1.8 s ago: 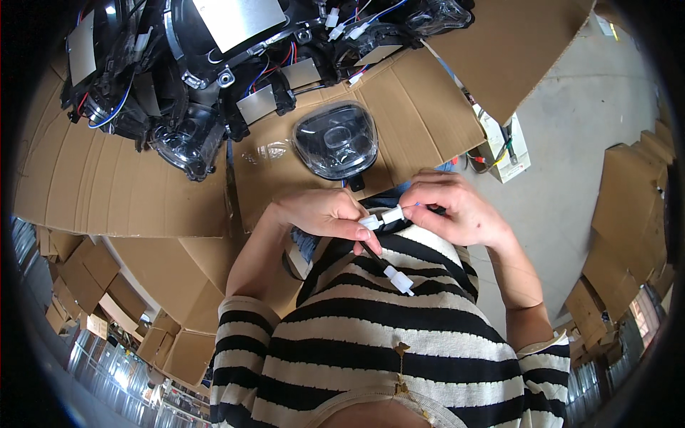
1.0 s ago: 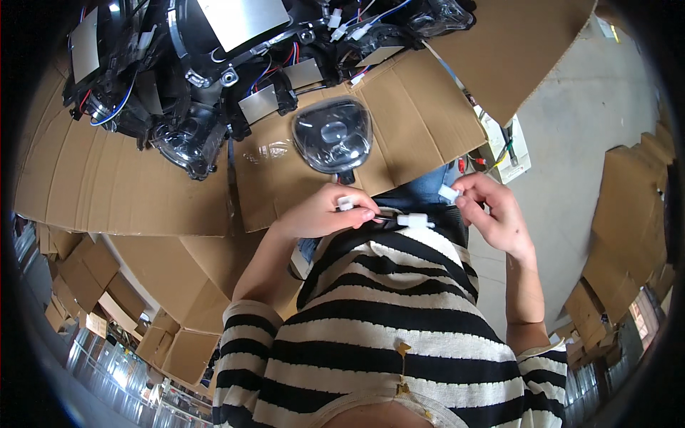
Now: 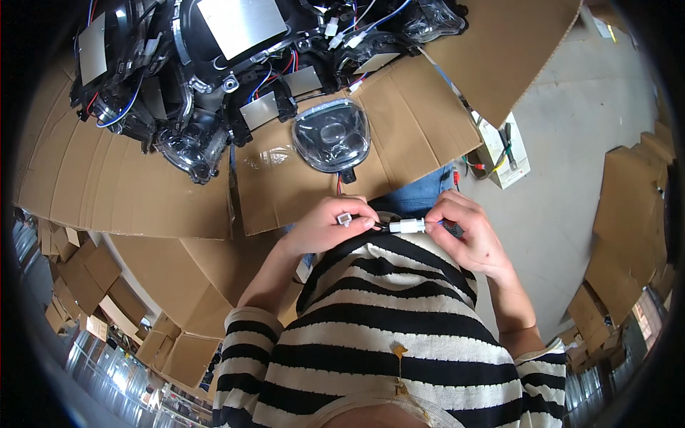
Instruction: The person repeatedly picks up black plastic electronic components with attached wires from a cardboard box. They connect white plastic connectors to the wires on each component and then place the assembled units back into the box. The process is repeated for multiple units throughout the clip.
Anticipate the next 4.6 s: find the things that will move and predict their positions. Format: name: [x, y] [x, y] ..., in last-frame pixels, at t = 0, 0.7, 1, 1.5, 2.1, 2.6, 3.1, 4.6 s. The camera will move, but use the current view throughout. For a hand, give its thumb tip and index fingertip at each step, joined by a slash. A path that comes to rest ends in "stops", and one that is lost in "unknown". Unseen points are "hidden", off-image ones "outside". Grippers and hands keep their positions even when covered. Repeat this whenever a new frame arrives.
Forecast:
white test connector with wires: [414, 226] [429, 216] [418, 218] [416, 215] [412, 219] [402, 219] [412, 223] [438, 229]
black headlamp with wires: [331, 136] [218, 257] [170, 274] hidden hidden hidden hidden hidden
black headlamp with wires: [260, 110] [260, 110] [260, 110] [260, 110] [255, 109] [286, 152] [314, 156] [321, 156]
left hand: [371, 224]/[375, 226] [113, 351]/[107, 339] [103, 327]/[101, 317] [168, 230]/[165, 221] [283, 129]/[272, 117] [301, 204]/[299, 198] [347, 214]/[344, 205] [363, 225]/[374, 214]
right hand: [431, 228]/[435, 224] [445, 216]/[446, 216] [434, 220]/[435, 218] [431, 217]/[432, 215] [428, 221]/[428, 218] [420, 217]/[420, 214] [428, 226]/[430, 222] [452, 231]/[451, 230]

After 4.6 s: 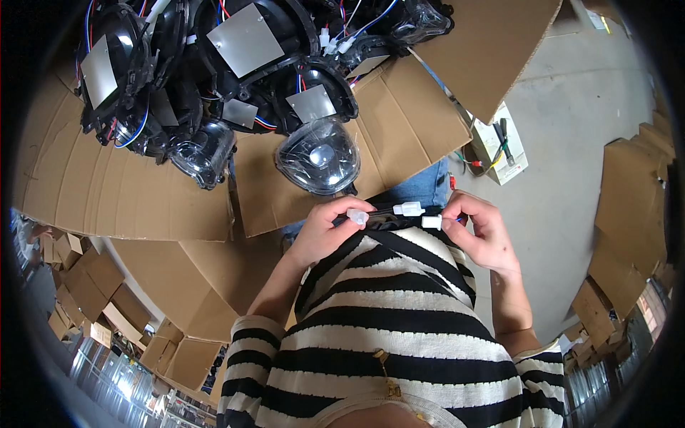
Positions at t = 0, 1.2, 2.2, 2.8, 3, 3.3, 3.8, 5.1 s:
white test connector with wires: [431, 223] [426, 231] [417, 229] [433, 234] [431, 234] [432, 218] hidden [420, 226]
black headlamp with wires: [318, 156] [321, 155] [331, 153] [282, 156] [197, 287] [161, 281] hidden hidden
left hand: [360, 221]/[370, 211] [366, 235]/[380, 226] [391, 219]/[390, 224] [194, 283]/[206, 280] [93, 383]/[97, 375] [124, 302]/[131, 298] outside outside
right hand: [445, 224]/[444, 223] [441, 232]/[443, 230] [433, 233]/[436, 229] [451, 233]/[452, 231] [448, 231]/[448, 228] [442, 217]/[445, 217] [440, 198]/[444, 201] [434, 226]/[432, 223]

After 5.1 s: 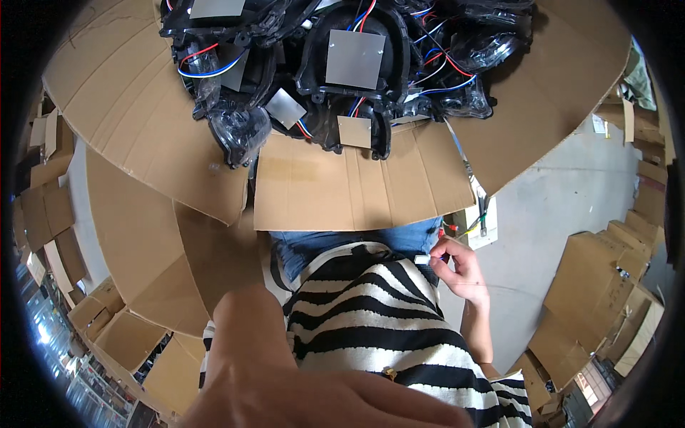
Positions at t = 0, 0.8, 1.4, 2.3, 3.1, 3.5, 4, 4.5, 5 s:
white test connector with wires: [422, 260] [418, 265] [403, 270] [379, 256] [390, 240] [404, 258] [393, 255] [441, 262] [489, 244]
black headlamp with wires: [355, 128] [361, 128] [341, 159] [353, 160] [355, 148] [352, 150] [356, 153] [267, 219] hidden
left hand: outside [371, 125]/[363, 116] [335, 231]/[332, 222] [360, 241]/[378, 220] [373, 239]/[384, 212] [361, 245]/[367, 242] [367, 252]/[367, 256] [98, 305]/[109, 302] [157, 215]/[161, 215]
right hand: [434, 262]/[432, 260] [430, 268]/[431, 265] [416, 272]/[417, 268] [391, 261]/[394, 259] [400, 241]/[399, 245] [415, 262]/[415, 259] [408, 258]/[412, 256] [452, 266]/[452, 266] [496, 247]/[494, 250]

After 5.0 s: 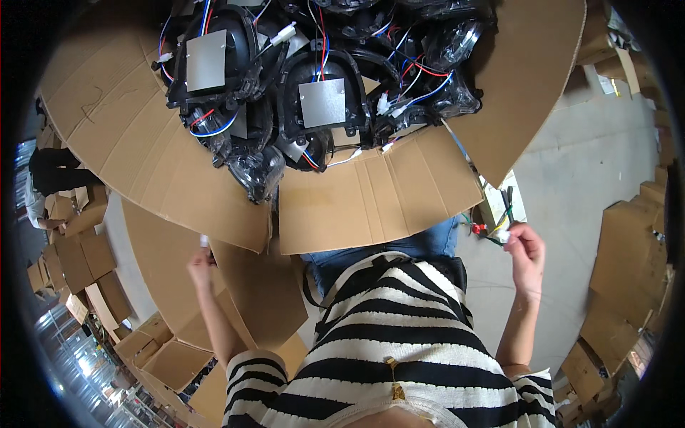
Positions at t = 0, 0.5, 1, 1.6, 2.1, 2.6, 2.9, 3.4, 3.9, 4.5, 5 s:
white test connector with wires: [501, 235] [475, 245] [453, 243] [439, 249] [434, 257] [429, 275] [437, 276] [436, 267] [432, 244] [469, 241] [475, 300]
black headlamp with wires: [322, 104] [322, 104] [358, 175] [365, 236] [380, 172] [351, 176] [382, 200] [378, 207] [390, 204] [386, 205] [380, 201]
left hand: [198, 252]/[203, 252] [325, 93]/[308, 74] [346, 160]/[348, 160] [361, 231]/[364, 233] [385, 166]/[400, 172] [387, 222]/[403, 210] [396, 236]/[412, 231] [403, 261]/[407, 264] [407, 244]/[412, 252] [394, 247]/[403, 251] [380, 245]/[384, 243]
right hand: [508, 237]/[506, 241] [482, 245]/[482, 246] [462, 246]/[461, 245] [450, 250]/[448, 250] [444, 257]/[443, 256] [443, 275]/[443, 272] [450, 276]/[450, 273] [450, 267]/[455, 265] [449, 250]/[450, 248] [477, 258]/[478, 258] [484, 299]/[483, 298]

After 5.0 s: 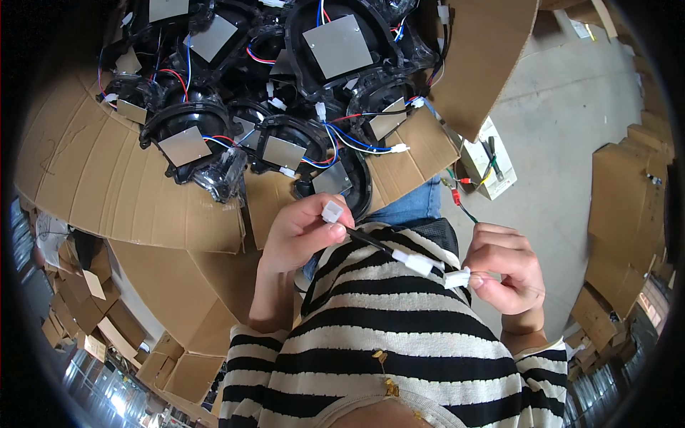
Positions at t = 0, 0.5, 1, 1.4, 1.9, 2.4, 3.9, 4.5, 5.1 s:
white test connector with wires: [457, 278] [432, 266] [422, 281] [411, 296] [409, 249] [458, 244] [431, 204] [439, 206] [432, 207]
black headlamp with wires: [336, 180] [338, 185] [342, 189] [343, 191] [346, 193] [272, 238] hidden hidden hidden
left hand: [341, 230]/[345, 227] [350, 264]/[361, 250] [354, 306]/[378, 299] [364, 276]/[383, 251] [375, 235]/[384, 225] [136, 395]/[128, 380] [267, 158]/[270, 156] [275, 148]/[277, 146] [272, 146]/[274, 144]
right hand: [466, 277]/[466, 275] [449, 267]/[448, 269] [440, 282]/[438, 283] [427, 298]/[425, 296] [425, 256]/[422, 257] [470, 245]/[466, 253] [447, 212]/[439, 217] stops

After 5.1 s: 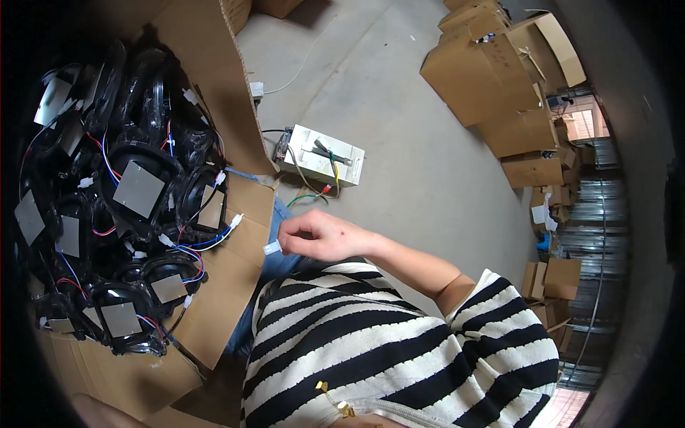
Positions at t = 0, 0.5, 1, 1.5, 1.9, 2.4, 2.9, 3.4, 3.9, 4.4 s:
white test connector with wires: [272, 248] [268, 253] [264, 259] [264, 255] [269, 254] [264, 283] [258, 321] [236, 327] [236, 319] [241, 328]
black headlamp with wires: [121, 319] [121, 319] [121, 319] [121, 319] [121, 319] [175, 305] [195, 317] [183, 316] [182, 312] [187, 312]
left hand: [163, 287]/[164, 284] [160, 292]/[160, 287] [162, 318]/[161, 313] [147, 386]/[141, 379] [187, 361]/[190, 347] [181, 331]/[186, 327] [174, 339]/[169, 316] [223, 325]/[185, 290] [223, 320]/[192, 286] [236, 325]/[216, 300]
right hand: [286, 244]/[290, 252] [283, 247]/[287, 255] [274, 253]/[279, 261] [273, 248]/[279, 258] [275, 251]/[278, 258] [269, 277]/[274, 283] [265, 311]/[263, 311] [245, 319]/[243, 318] [248, 311]/[247, 309] [255, 320]/[256, 315]

